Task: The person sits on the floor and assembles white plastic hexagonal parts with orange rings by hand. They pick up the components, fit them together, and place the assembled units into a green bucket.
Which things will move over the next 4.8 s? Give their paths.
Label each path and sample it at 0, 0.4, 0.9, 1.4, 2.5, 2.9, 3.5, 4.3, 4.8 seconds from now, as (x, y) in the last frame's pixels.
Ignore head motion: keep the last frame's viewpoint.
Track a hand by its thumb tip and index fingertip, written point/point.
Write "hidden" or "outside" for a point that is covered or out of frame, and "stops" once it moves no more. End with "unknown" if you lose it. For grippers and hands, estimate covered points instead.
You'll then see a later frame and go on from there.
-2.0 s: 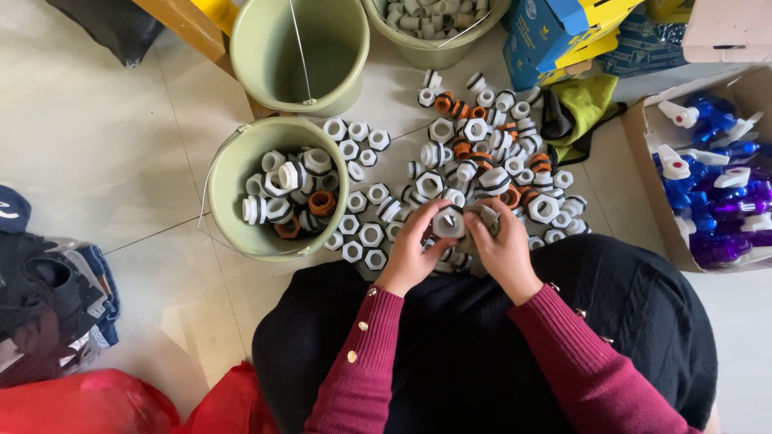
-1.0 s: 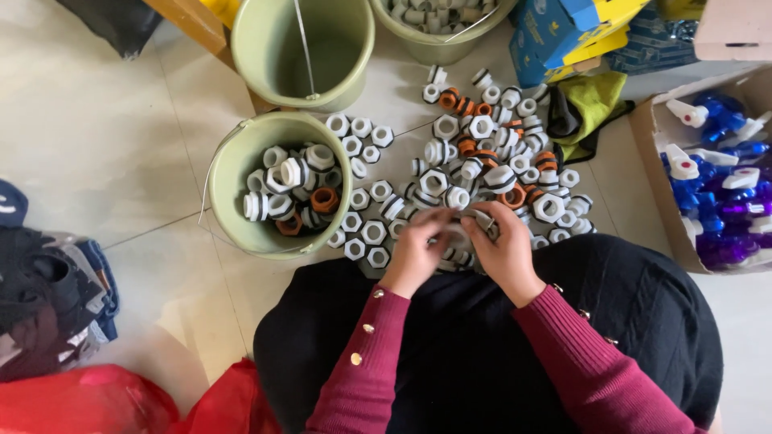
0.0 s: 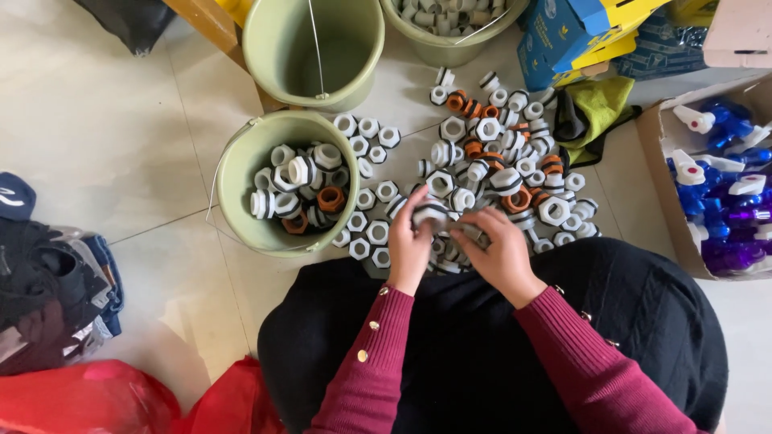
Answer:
grey wiping cloth: (470, 233) (462, 239) (475, 234) (465, 239) (473, 235) (464, 237) (482, 211) (477, 245) (467, 263)
white hex fitting with black washers: (431, 216) (442, 229) (434, 220) hidden (433, 224) (445, 230) (444, 206) (452, 226) (450, 230)
left hand: (430, 223)/(430, 188) (455, 234)/(460, 217) (430, 218)/(439, 204) (457, 250)/(464, 235) (425, 224)/(435, 213) (454, 233)/(461, 226) (438, 210)/(443, 196) (459, 239)/(453, 217) (464, 243)/(447, 226)
right hand: (451, 234)/(457, 221) (451, 232)/(455, 225) (461, 224)/(462, 216) (454, 235)/(457, 223) (452, 231)/(458, 221) (452, 230)/(459, 219) (485, 205)/(490, 183) (460, 227)/(454, 236) (475, 218)/(473, 226)

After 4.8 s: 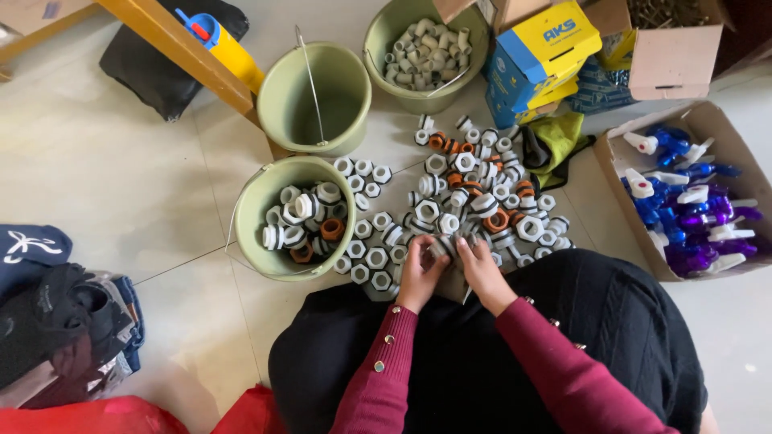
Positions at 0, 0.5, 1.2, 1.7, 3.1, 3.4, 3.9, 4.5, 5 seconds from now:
grey wiping cloth: (455, 275) (442, 272) (430, 265) (459, 263) (448, 260) (433, 250) (455, 267) (474, 274) (453, 243)
white hex fitting with black washers: (439, 248) (430, 259) (420, 254) (435, 251) (276, 197) stops
white hex fitting with black washers: hidden hidden hidden hidden hidden hidden (451, 233) (481, 214) (455, 231)
left hand: (450, 257)/(435, 243) (415, 248)/(419, 247) (413, 260)/(415, 258) (449, 278)/(434, 265) (405, 246)/(399, 238) (410, 246)/(408, 229) (422, 248)/(419, 233) (473, 304)/(480, 306) (411, 245)/(426, 231)
right hand: (458, 234)/(459, 243) (431, 283)/(433, 254) (433, 280)/(422, 255) (441, 255)/(458, 250) (459, 223)/(456, 222) (438, 256)/(436, 227) (464, 218)/(454, 213) (500, 199)/(479, 208) (447, 234)/(458, 222)

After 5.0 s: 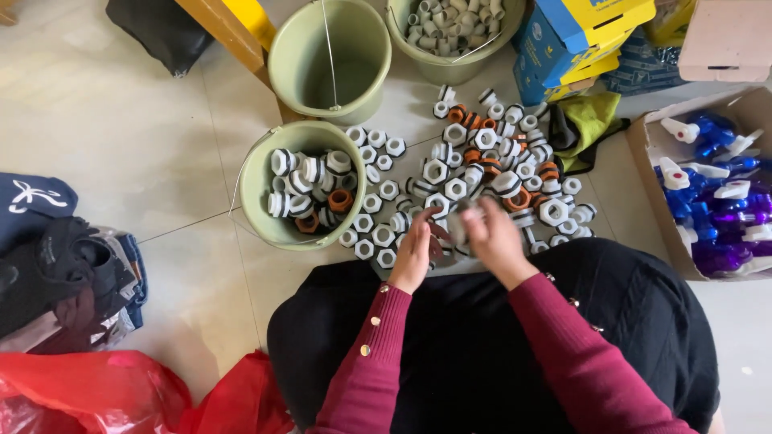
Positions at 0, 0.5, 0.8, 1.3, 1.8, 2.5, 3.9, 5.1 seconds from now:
grey wiping cloth: (464, 224) (458, 236) (454, 224) (452, 224) (455, 227) (457, 222) (441, 233) (460, 227)
white hex fitting with black washers: (468, 212) (446, 235) (438, 237) (433, 240) (434, 243) (430, 239) (422, 225) (423, 228)
left hand: (421, 223)/(437, 210) (448, 244)/(448, 218) (430, 230)/(439, 225) (416, 229)/(438, 228) (418, 229)/(439, 225) (418, 236)/(434, 227) (406, 205)/(432, 211) (399, 217)/(429, 215)
right hand: (460, 214)/(472, 202) (465, 209)/(467, 226) (445, 225)/(449, 218) (432, 239)/(435, 234) (440, 239)/(436, 230) (444, 232)/(437, 229) (423, 250)/(424, 231) (443, 234)/(442, 230)

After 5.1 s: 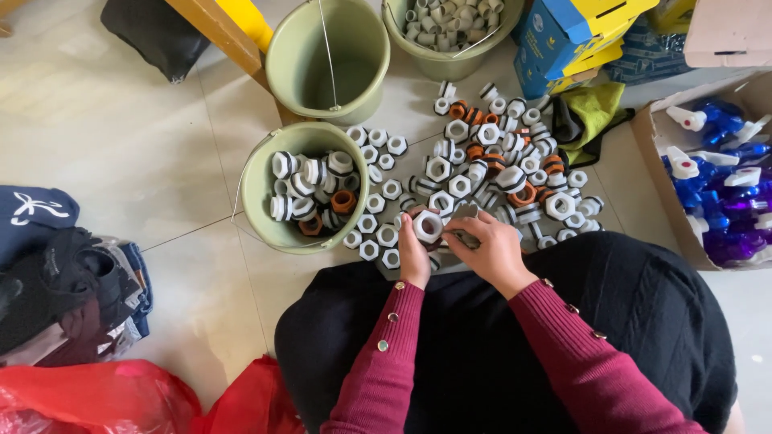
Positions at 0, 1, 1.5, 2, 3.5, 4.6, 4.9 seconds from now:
grey wiping cloth: (466, 223) (446, 242) (358, 299) (401, 300) (411, 291) (418, 305) (425, 287)
white hex fitting with black washers: (427, 225) (430, 257) (351, 310) (383, 298) (379, 298) (387, 280) (379, 279)
left hand: (403, 215)/(433, 212) (412, 233)/(421, 226) (322, 312)/(351, 296) (360, 297)/(383, 289) (345, 293)/(378, 278) (369, 287)/(380, 261) (398, 277)/(362, 265)
right hand: (448, 231)/(447, 226) (433, 247)/(426, 244) (348, 317)/(346, 319) (391, 323)/(389, 319) (397, 286)/(396, 286) (411, 258)/(409, 274) (436, 254)/(427, 245)

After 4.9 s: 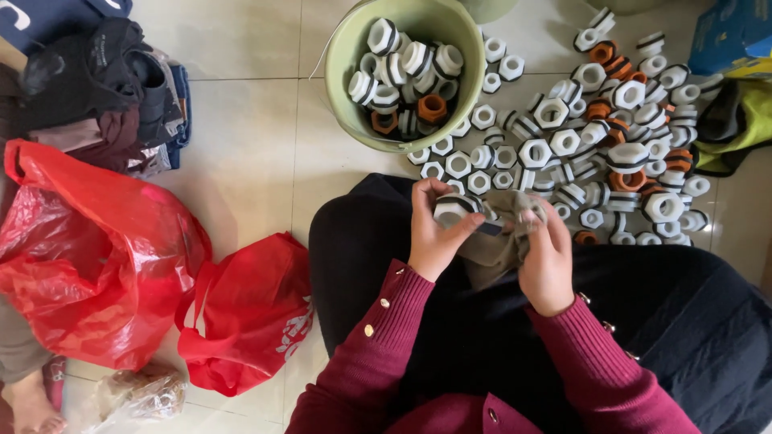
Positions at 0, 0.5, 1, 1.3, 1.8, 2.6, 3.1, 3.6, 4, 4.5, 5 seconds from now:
grey wiping cloth: (499, 239) (490, 216) (492, 226) (504, 232) (481, 228) (490, 247) (492, 239) (577, 202) (587, 195) (572, 200) (509, 209)
white hex fitting with black washers: (455, 211) (462, 205) (470, 210) (467, 218) (458, 215) (490, 297) (453, 205) (394, 126) stops
white hex fitting with black washers: (457, 164) (457, 164) (457, 164) (457, 164) (457, 164) (457, 164) (457, 164) (457, 164) (457, 164) (461, 177) (500, 194)
left hand: (481, 217)/(442, 189) (450, 197)/(471, 180) (460, 211)/(486, 197) (440, 211)/(467, 201) (433, 205)/(468, 209) (490, 309)/(503, 277) (457, 226)/(443, 192) (461, 166)/(463, 159) (472, 195)/(462, 172) (478, 195)/(470, 196) (501, 183)/(502, 183)
right hand: (529, 210)/(522, 196) (454, 232)/(467, 186) (457, 241)/(488, 220) (469, 240)/(482, 201) (462, 238)/(457, 224) (532, 253)/(501, 195) (512, 218)/(488, 209) (661, 182)/(608, 161) (668, 177)/(617, 160) (634, 175)/(587, 166) (496, 203)/(497, 185)

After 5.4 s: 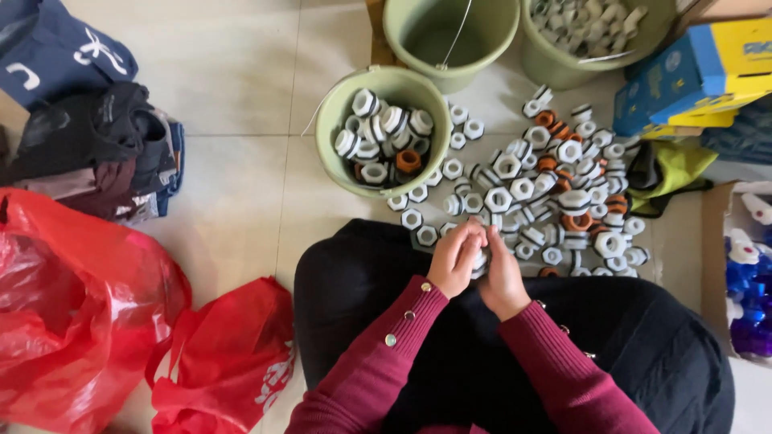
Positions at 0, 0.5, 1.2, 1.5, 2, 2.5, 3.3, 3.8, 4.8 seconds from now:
grey wiping cloth: (486, 247) (460, 259) (467, 260) (460, 254) (475, 254) (480, 245) (477, 230) (477, 241) (491, 223)
white hex fitting with black washers: (478, 259) (452, 237) (454, 248) (456, 250) (461, 253) (435, 230) (458, 224) (450, 223) (481, 208)
left hand: (475, 236)/(483, 243) (442, 208)/(448, 217) (449, 216)/(455, 228) (445, 209)/(449, 220) (460, 219)/(466, 233) (433, 199)/(437, 207) (467, 218)/(468, 209) (459, 220)/(467, 194) (474, 224)/(489, 199)
right hand: (489, 226)/(471, 232) (468, 240)/(452, 246) (478, 233)/(457, 233) (472, 231)/(450, 228) (479, 230)/(456, 232) (500, 214)/(474, 213) (458, 245)/(475, 210) (455, 240)/(471, 220) (472, 227)/(500, 192)

